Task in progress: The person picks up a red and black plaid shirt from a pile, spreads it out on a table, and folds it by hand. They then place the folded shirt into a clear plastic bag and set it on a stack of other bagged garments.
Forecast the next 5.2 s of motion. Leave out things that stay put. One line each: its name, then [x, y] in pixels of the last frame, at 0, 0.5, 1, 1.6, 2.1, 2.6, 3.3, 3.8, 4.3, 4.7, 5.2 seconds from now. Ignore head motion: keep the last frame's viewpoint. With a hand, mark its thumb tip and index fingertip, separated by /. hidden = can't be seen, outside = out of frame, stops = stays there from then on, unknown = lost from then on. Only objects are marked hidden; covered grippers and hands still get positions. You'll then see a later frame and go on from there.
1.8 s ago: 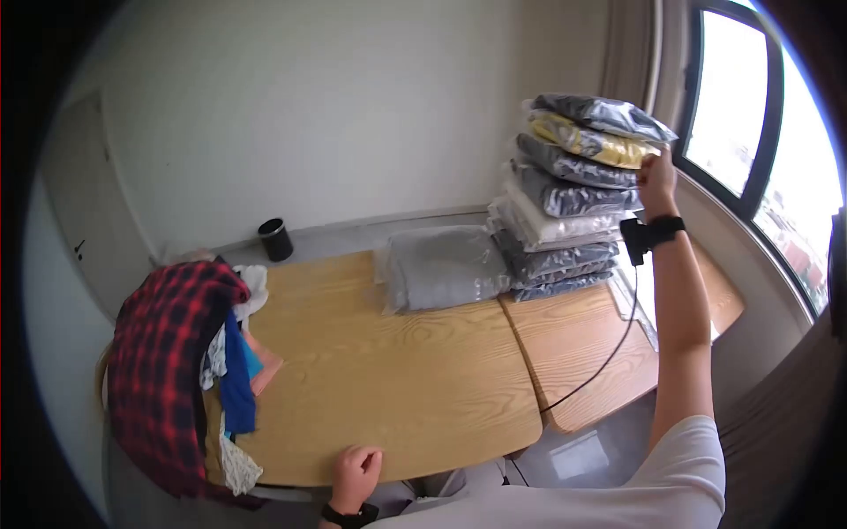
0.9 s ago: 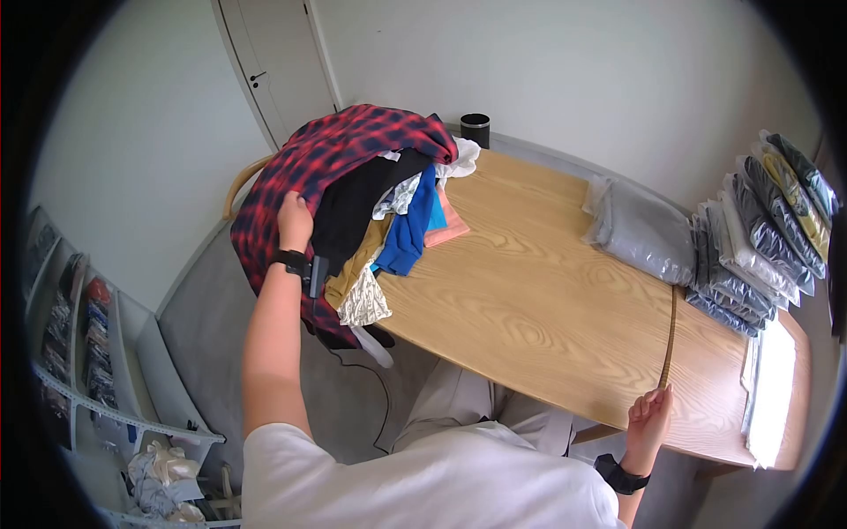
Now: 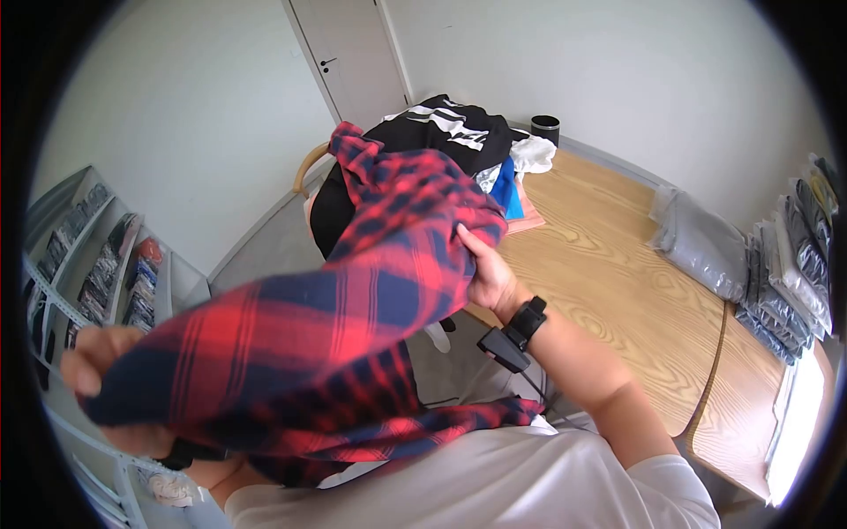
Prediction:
red and black plaid shirt: [357, 298] [477, 210] [655, 288] [631, 268] [611, 315] [621, 307] [628, 316] [632, 328] [641, 315] [631, 315] [610, 302]
left hand: [95, 396]/[100, 382] [194, 180]/[188, 140] [308, 114]/[321, 114] [379, 70]/[387, 71] [545, 245]/[559, 216] [530, 278]/[544, 239] [531, 280]/[546, 237] [551, 299]/[573, 252] [541, 244]/[553, 208] [547, 245]/[524, 232] [487, 129]/[489, 129]

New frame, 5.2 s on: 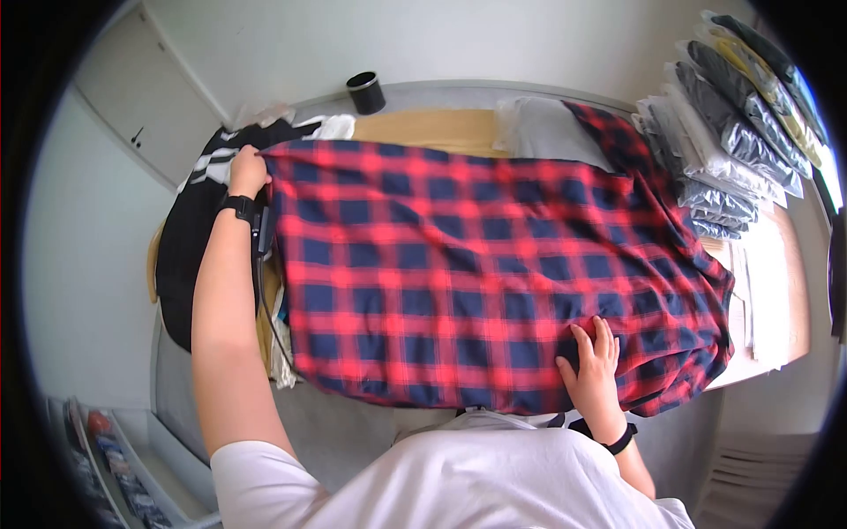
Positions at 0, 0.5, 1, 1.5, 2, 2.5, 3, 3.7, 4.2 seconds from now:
red and black plaid shirt: [483, 278] [482, 275] [479, 244] [467, 262] [449, 283] [483, 280] [481, 269] [454, 288] [447, 276]
left hand: [255, 157]/[260, 153] [269, 162]/[274, 162] [287, 121]/[286, 120] [315, 167]/[306, 133] [287, 365]/[279, 345] [366, 372]/[360, 344] [351, 372]/[333, 368] [245, 356]/[238, 340] [345, 368]/[347, 359]
right hand: [567, 360]/[584, 324] [609, 180]/[600, 157] [636, 103]/[636, 106] [605, 168]/[603, 143] [740, 336]/[737, 321] [589, 364]/[585, 363] [588, 363]/[584, 363] [588, 363]/[584, 364] [360, 328]/[368, 325]

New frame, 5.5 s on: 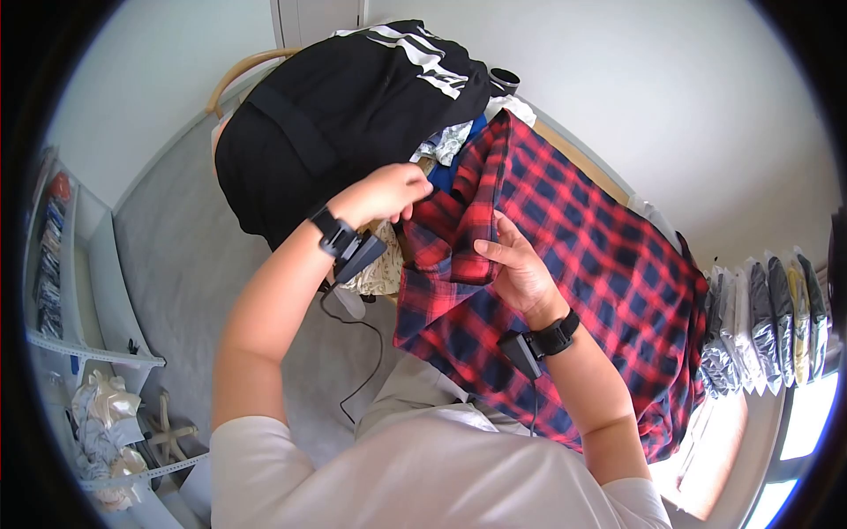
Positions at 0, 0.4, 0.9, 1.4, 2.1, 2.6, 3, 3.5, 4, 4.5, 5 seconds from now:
red and black plaid shirt: [576, 271] [560, 277] [533, 290] [510, 287] [499, 288] [519, 288] [514, 274] [516, 283] [514, 281] [508, 282] [508, 278]
left hand: [431, 187]/[427, 196] [409, 233]/[413, 223] [389, 294]/[375, 275] [338, 301]/[331, 274] [325, 248]/[318, 247] [441, 191]/[430, 181] [437, 165]/[437, 168] [447, 179]/[440, 177] [441, 172]/[441, 172] [450, 170]/[440, 170] [456, 156]/[450, 160]
right hand: [477, 243]/[474, 209] [458, 240]/[446, 222] [443, 195]/[419, 180] [441, 195]/[427, 189] [471, 177]/[457, 177] [484, 179]/[470, 175] [455, 149]/[441, 139] [490, 155]/[479, 150] [472, 162]/[455, 151] [494, 151]/[471, 137] [486, 201]/[465, 184]

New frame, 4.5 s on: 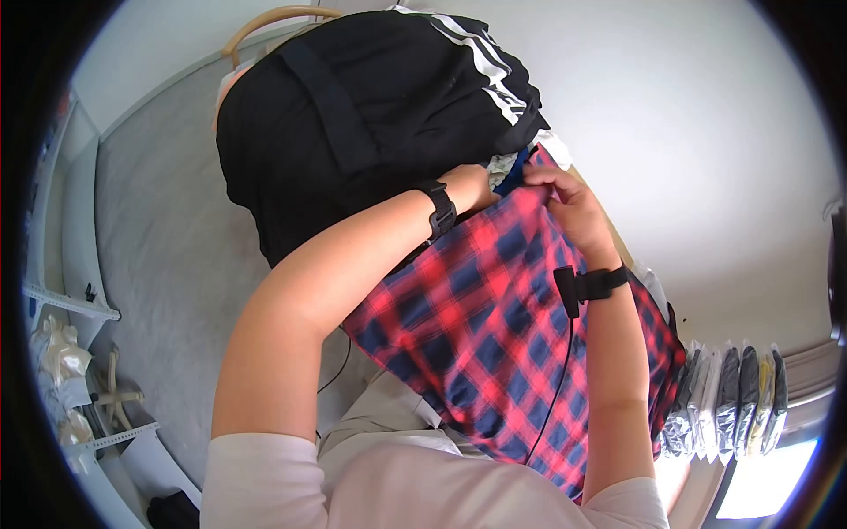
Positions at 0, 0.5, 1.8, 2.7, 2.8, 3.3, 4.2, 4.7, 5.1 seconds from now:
red and black plaid shirt: [510, 324] [509, 319] [542, 338] [566, 370] [566, 370] [584, 399] [603, 455] [582, 452] [587, 432]
left hand: [490, 202]/[476, 197] [503, 191]/[492, 191] [355, 299]/[339, 285] [295, 295]/[291, 279] [302, 300]/[314, 289] [353, 320]/[366, 304] [388, 300]/[387, 269] [301, 284]/[310, 261] [358, 230]/[377, 233]
right hand: [550, 202]/[534, 181] [538, 260]/[522, 236] [568, 477]/[571, 464] [565, 477]/[569, 468] [576, 487]/[578, 480] [607, 507]/[585, 516] outside outside outside

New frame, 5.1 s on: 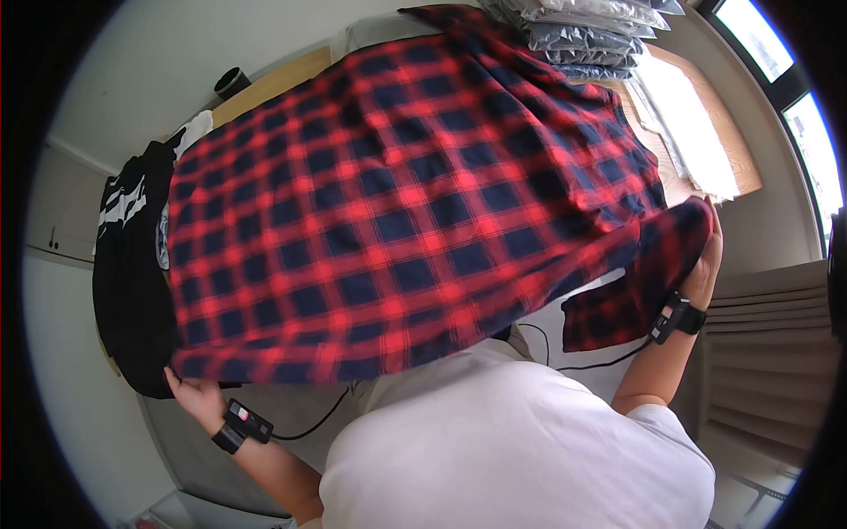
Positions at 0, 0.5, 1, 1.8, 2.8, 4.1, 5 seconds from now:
red and black plaid shirt: [404, 212] [391, 165] [402, 163] [433, 144] [506, 140] [458, 144] [470, 141]
left hand: [166, 364]/[175, 346] [176, 253]/[193, 249] [223, 294]/[226, 284] [288, 262]/[290, 235] [575, 112]/[563, 112] [385, 75]/[388, 71] [371, 160]/[381, 150]
right hand: [707, 199]/[703, 202] [620, 119]/[608, 118] [598, 266]/[600, 238] [633, 163]/[626, 156] [666, 203]/[663, 198] [667, 191]/[664, 194] [675, 186]/[664, 196]

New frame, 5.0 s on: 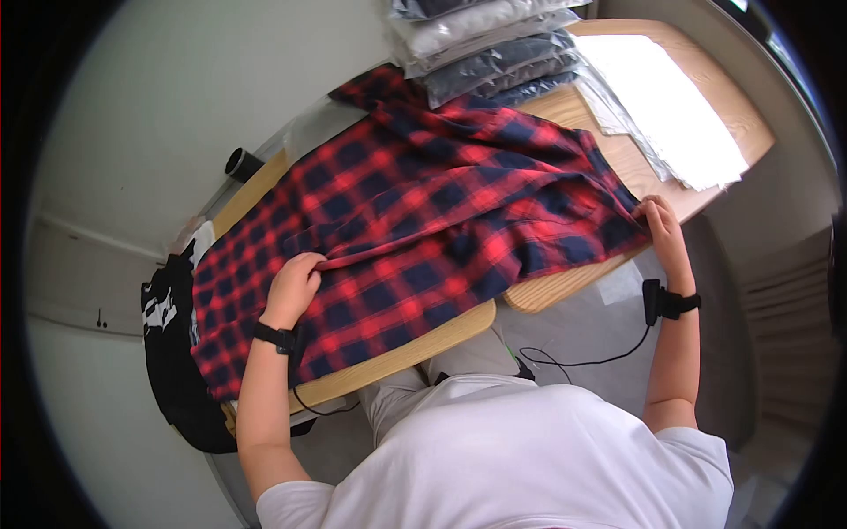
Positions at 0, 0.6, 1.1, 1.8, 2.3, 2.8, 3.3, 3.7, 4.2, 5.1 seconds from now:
red and black plaid shirt: [404, 225] [405, 235] [406, 233] [412, 232] [411, 233] [407, 244] [398, 246] [385, 244] [391, 247] [391, 247]
left hand: [316, 273]/[323, 260] [312, 381]/[320, 334] [268, 386]/[272, 346] [336, 278]/[346, 246] [261, 300]/[265, 278] [263, 327]/[264, 314] [286, 366]/[289, 347] [283, 376]/[289, 353] [313, 364]/[300, 330] [184, 352]/[184, 338]
right hand: [646, 203]/[637, 217] [618, 213]/[634, 221] [627, 214]/[646, 222] [621, 217]/[631, 213] [634, 236]/[641, 226] [638, 236]/[643, 223] [640, 232]/[641, 220] [641, 230]/[641, 221] [581, 236]/[571, 206] [566, 141]/[553, 104]

